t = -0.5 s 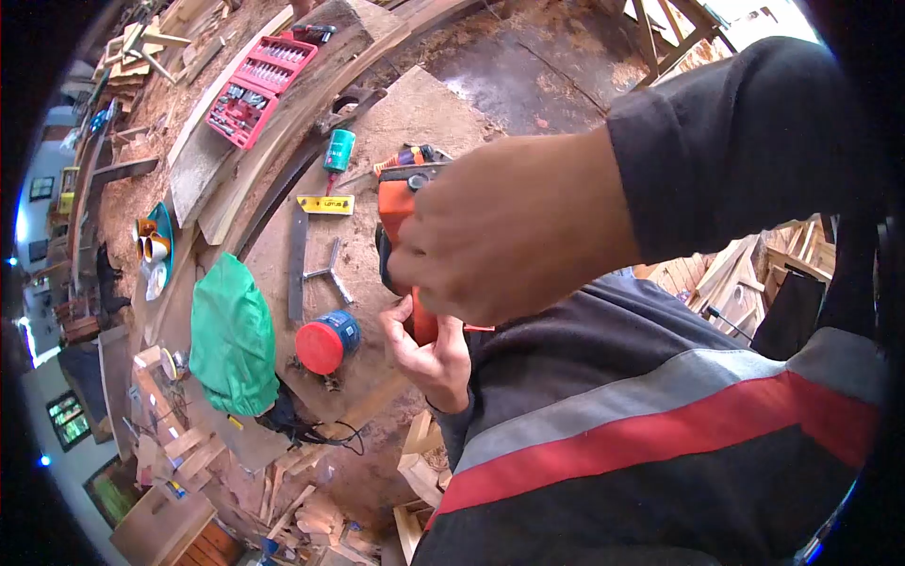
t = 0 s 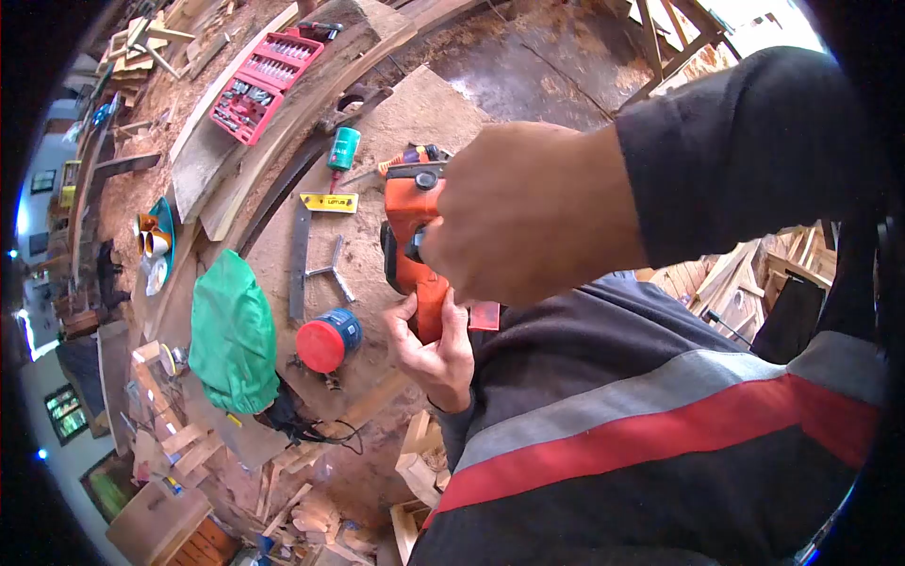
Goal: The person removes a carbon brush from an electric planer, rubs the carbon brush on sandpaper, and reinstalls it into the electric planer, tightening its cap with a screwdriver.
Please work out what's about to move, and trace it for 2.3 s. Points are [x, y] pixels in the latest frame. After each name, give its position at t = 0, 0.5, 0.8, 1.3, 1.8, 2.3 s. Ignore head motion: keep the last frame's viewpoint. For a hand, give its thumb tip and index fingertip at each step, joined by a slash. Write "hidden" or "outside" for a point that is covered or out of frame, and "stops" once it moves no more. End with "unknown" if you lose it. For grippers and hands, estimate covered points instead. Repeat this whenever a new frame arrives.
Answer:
right hand: [492, 274]/[479, 252] [505, 278]/[489, 261] [485, 295]/[470, 274] [493, 294]/[481, 267] [500, 298]/[502, 280] [493, 304]/[485, 284]

